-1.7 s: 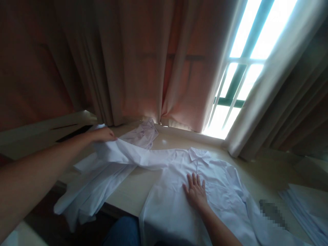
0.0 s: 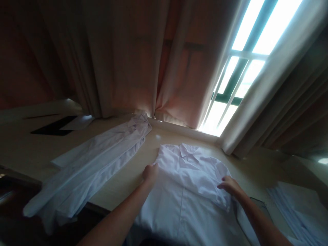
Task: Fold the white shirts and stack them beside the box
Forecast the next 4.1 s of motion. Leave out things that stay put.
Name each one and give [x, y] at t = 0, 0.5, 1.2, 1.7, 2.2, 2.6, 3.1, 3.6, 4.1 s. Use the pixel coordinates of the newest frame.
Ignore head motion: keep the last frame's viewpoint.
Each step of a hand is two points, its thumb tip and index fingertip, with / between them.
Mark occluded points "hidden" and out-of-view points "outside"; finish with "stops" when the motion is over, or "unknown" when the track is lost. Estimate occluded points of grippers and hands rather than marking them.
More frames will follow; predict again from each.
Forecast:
white long-sleeved collared shirt: [184, 193] [180, 184] [178, 184] [178, 185] [180, 187] [181, 188] [181, 189] [180, 189] [179, 185]
left hand: [156, 165]/[156, 169] [148, 168]/[147, 162] [144, 167]/[147, 164] [143, 166]/[146, 164] [144, 166]/[146, 164] [147, 165]/[147, 163] [147, 165]/[147, 163] [144, 165]/[147, 163] [144, 169]/[147, 167]
right hand: [222, 185]/[222, 183] [171, 148]/[168, 144] [166, 143]/[168, 142] [170, 150]/[173, 153] [218, 177]/[216, 171] [227, 183]/[228, 175] [218, 185]/[218, 182] unknown

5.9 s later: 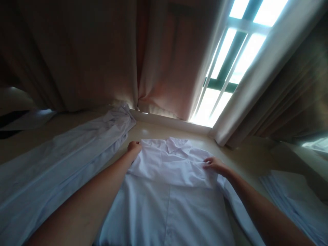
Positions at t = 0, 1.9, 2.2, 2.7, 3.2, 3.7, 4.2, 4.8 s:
left hand: [141, 147]/[141, 146] [203, 193]/[203, 179] [204, 192]/[204, 178] [211, 179]/[211, 178] [209, 176]/[210, 179] [208, 175]/[209, 177] [209, 177]/[211, 178] [209, 177]/[210, 178]

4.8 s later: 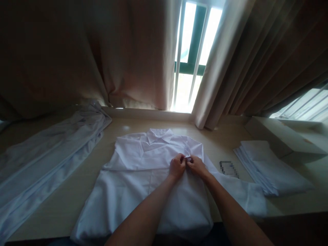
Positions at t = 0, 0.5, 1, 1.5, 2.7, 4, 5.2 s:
left hand: [185, 158]/[186, 159] [183, 158]/[185, 159] [183, 157]/[185, 158] [184, 157]/[185, 159] [185, 160]/[188, 158] [185, 160]/[186, 163] [184, 172]/[185, 166]
right hand: [189, 161]/[187, 162] [189, 156]/[187, 159] [190, 157]/[190, 157] [187, 160]/[186, 160] [190, 156]/[190, 158] [193, 155]/[192, 155] [195, 159]/[200, 152]

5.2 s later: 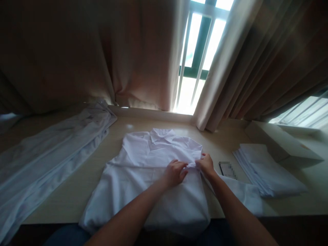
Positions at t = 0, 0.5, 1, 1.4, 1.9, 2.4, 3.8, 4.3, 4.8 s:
left hand: [184, 170]/[186, 165] [120, 155]/[116, 157] [122, 147]/[118, 151] [126, 144]/[122, 148] [146, 156]/[148, 148] [135, 154]/[129, 144] [133, 154]/[128, 145] [134, 154]/[129, 145] [140, 148]/[136, 139]

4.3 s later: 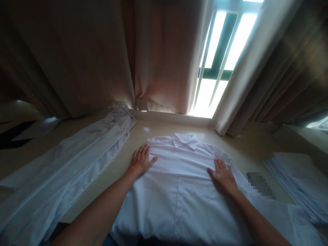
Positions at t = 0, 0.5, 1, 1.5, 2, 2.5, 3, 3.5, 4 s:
left hand: [156, 158]/[150, 148] [161, 151]/[156, 142] [164, 151]/[156, 142] [174, 173]/[170, 160] [173, 174]/[169, 162] [169, 161]/[166, 152] [173, 146]/[168, 138] [172, 144]/[166, 136] [229, 188]/[227, 172]
right hand: [208, 169]/[215, 159] [210, 169]/[217, 160] [210, 169]/[217, 159] [211, 169]/[218, 160] [255, 244]/[265, 222] [233, 197]/[237, 180] [192, 148]/[195, 142] [215, 147]/[218, 142] [318, 227]/outside

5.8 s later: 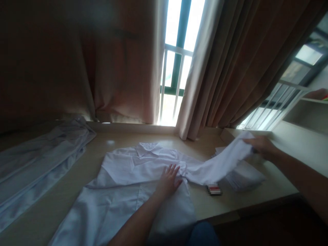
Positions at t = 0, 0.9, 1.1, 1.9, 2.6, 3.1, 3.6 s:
white long-sleeved collared shirt: [140, 191] [135, 194] [139, 193] [137, 199] stops
left hand: [182, 179]/[180, 167] [110, 166]/[106, 172] [115, 170]/[110, 170] [105, 180]/[106, 172] [105, 183]/[110, 178] [105, 183]/[110, 179] [105, 185]/[110, 182]
right hand: [239, 135]/[241, 137] [151, 161]/[153, 154] [171, 169]/[175, 162] [110, 184]/[110, 176] [113, 181]/[111, 182] [111, 183]/[108, 184] [112, 190]/[113, 184]

